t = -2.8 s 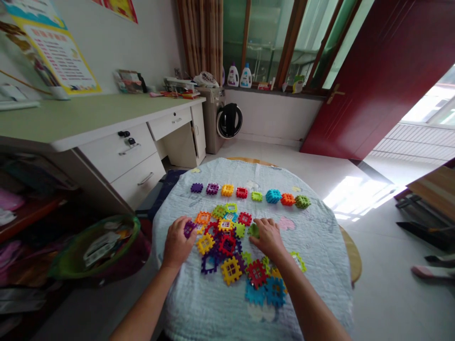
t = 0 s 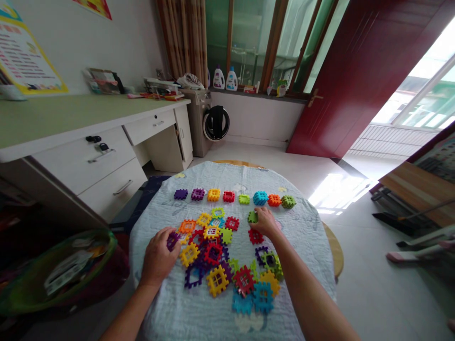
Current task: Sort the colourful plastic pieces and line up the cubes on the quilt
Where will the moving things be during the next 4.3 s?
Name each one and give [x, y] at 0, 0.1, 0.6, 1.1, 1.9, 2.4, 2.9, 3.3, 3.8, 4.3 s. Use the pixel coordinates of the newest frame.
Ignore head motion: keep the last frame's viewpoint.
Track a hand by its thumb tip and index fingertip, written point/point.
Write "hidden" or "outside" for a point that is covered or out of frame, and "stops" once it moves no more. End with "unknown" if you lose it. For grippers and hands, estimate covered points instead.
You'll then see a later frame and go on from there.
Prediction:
green plastic tile: [253, 217] [252, 218] [294, 202] [286, 198] stops
green plastic tile: [253, 219] [252, 220] [294, 204] [286, 200] hidden hidden hidden hidden hidden hidden
lime green plastic tile: [278, 268] [278, 268] [278, 268] [278, 268] [283, 263] [290, 255] [292, 259] stops
lime green plastic tile: [218, 213] [218, 213] [218, 213] [218, 213] [218, 213] [218, 213] [218, 213] [218, 213] [216, 213] [264, 217]
right hand: [253, 224]/[254, 213] [254, 225]/[253, 215] [295, 211]/[293, 199] [291, 204]/[286, 193] [285, 265]/[280, 248] [294, 255]/[287, 254] [293, 252]/[293, 243] [241, 257]/[237, 249] [219, 219]/[214, 212] [267, 214]/[264, 208]

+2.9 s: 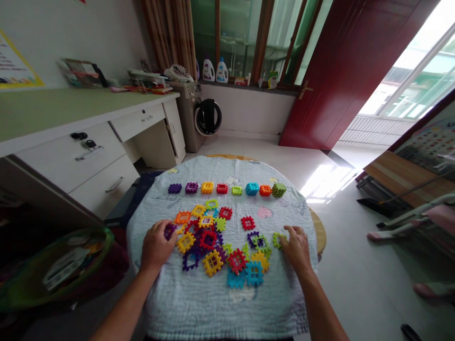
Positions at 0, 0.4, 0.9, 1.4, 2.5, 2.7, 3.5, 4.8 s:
lime green plastic tile: [280, 241] [278, 242] [278, 242] [278, 242] [278, 242] [281, 240] [246, 202] [236, 190]
lime green plastic tile: [211, 204] [211, 204] [210, 204] [255, 205] [284, 232] [280, 237] [246, 201] [237, 189]
right hand: [282, 234]/[282, 227] [234, 241]/[230, 235] [213, 209]/[208, 204] [258, 202]/[255, 197] [280, 237]/[279, 228] [278, 244]/[277, 237] [245, 210]/[245, 198] [227, 219]/[223, 209]

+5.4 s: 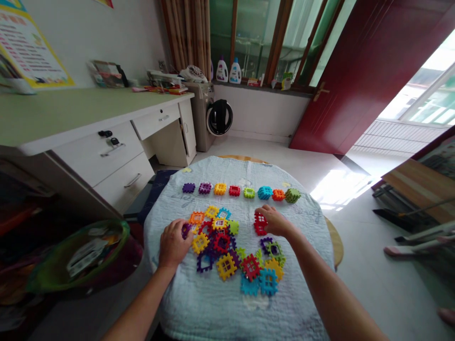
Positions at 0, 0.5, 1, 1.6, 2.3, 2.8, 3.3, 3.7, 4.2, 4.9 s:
red plastic tile: [261, 220] [260, 228] [259, 227] [233, 189] stops
red plastic tile: [261, 229] [261, 231] [259, 229] [233, 191] [233, 190] hidden hidden hidden hidden hidden
left hand: [189, 231]/[189, 224] [189, 230]/[188, 224] [189, 230]/[188, 224] [189, 230]/[188, 223] [189, 231]/[188, 223] [188, 232]/[188, 222] [188, 231]/[186, 219] [188, 228]/[188, 220] [219, 230]/[229, 218] [218, 235]/[226, 216]
right hand: [267, 227]/[255, 215] [266, 238]/[254, 221] [262, 236]/[257, 225] [233, 195]/[234, 185] [233, 195]/[232, 186] [242, 201]/[244, 187] [282, 227]/[284, 221] stops

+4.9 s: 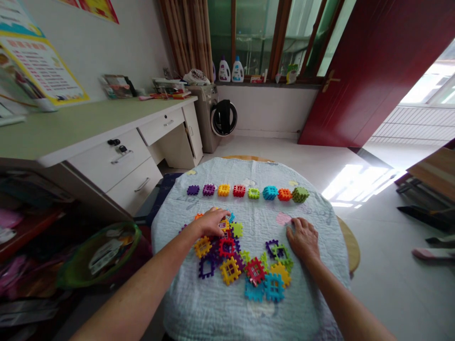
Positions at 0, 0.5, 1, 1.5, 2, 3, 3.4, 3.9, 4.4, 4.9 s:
yellow tile with sticker: [223, 224] [212, 210] [218, 213] [222, 190] stops
yellow plastic tile: [215, 214] [215, 214] [218, 216] [222, 191] [226, 189] hidden hidden hidden hidden hidden
purple plastic tile: [187, 232] [187, 232] [187, 232] [187, 232] [186, 232] [185, 232] [184, 232] [208, 189] stops
left hand: [221, 237]/[230, 217] [207, 214]/[217, 204] [213, 219]/[221, 212] [219, 197]/[222, 188] [223, 194]/[226, 187] [187, 239]/[187, 226] [185, 238]/[185, 221] [203, 195]/[211, 182] [205, 192]/[213, 181] [214, 206]/[221, 198]

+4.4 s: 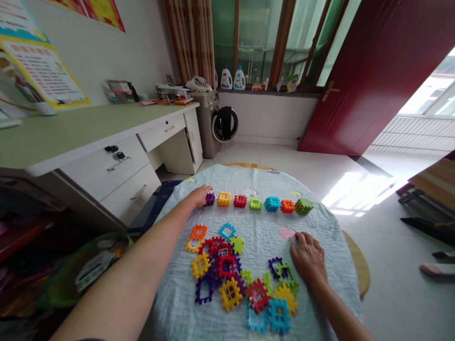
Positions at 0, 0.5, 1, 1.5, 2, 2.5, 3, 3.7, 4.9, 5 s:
blue plastic tile: [227, 231] [227, 231] [227, 231] [227, 231] [227, 231] [227, 231] [227, 231] [227, 231] [236, 225] [235, 228]
yellow window tile: [230, 294] [230, 294] [230, 294] [230, 294] [230, 294] [230, 294] [243, 286] [259, 275] [257, 278] [257, 278]
red window tile: [258, 296] [258, 296] [258, 296] [258, 296] [258, 296] [258, 296] [258, 296] [273, 291] hidden hidden
left hand: [205, 202]/[213, 190] [214, 218]/[221, 209] [225, 234]/[232, 224] [198, 239]/[199, 230] [206, 247]/[205, 235] [194, 245]/[200, 237] stops
right hand: [294, 242]/[295, 235] [294, 242]/[295, 236] [295, 243]/[296, 235] [294, 243]/[295, 236] [294, 243]/[296, 235] [295, 243]/[296, 236] [211, 310]/[208, 265] [258, 250]/[255, 243] [239, 222]/[240, 211] [229, 234]/[229, 224]

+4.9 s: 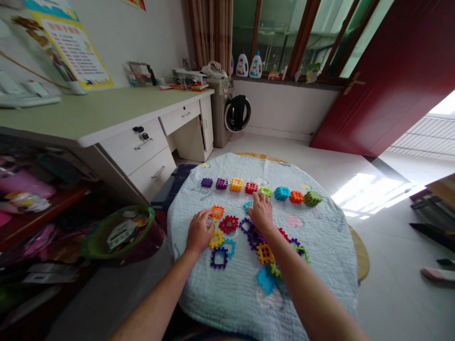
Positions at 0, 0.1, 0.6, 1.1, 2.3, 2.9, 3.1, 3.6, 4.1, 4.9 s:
blue plastic tile: [249, 207] [249, 208] [249, 208] [249, 208] [249, 208] [250, 209] [265, 194] [283, 190] [282, 191] hidden
blue plastic tile: [228, 248] [228, 248] [228, 248] [232, 248] [248, 207] [249, 208] [264, 193] [282, 190] stops
right hand: [250, 206]/[252, 196] [241, 215]/[241, 206] [230, 259]/[227, 238] [238, 257]/[234, 253] [253, 210]/[244, 204] [253, 212]/[248, 205] [267, 202]/[263, 191] [290, 196]/[283, 186] [288, 198]/[281, 187] [263, 245]/[261, 229]

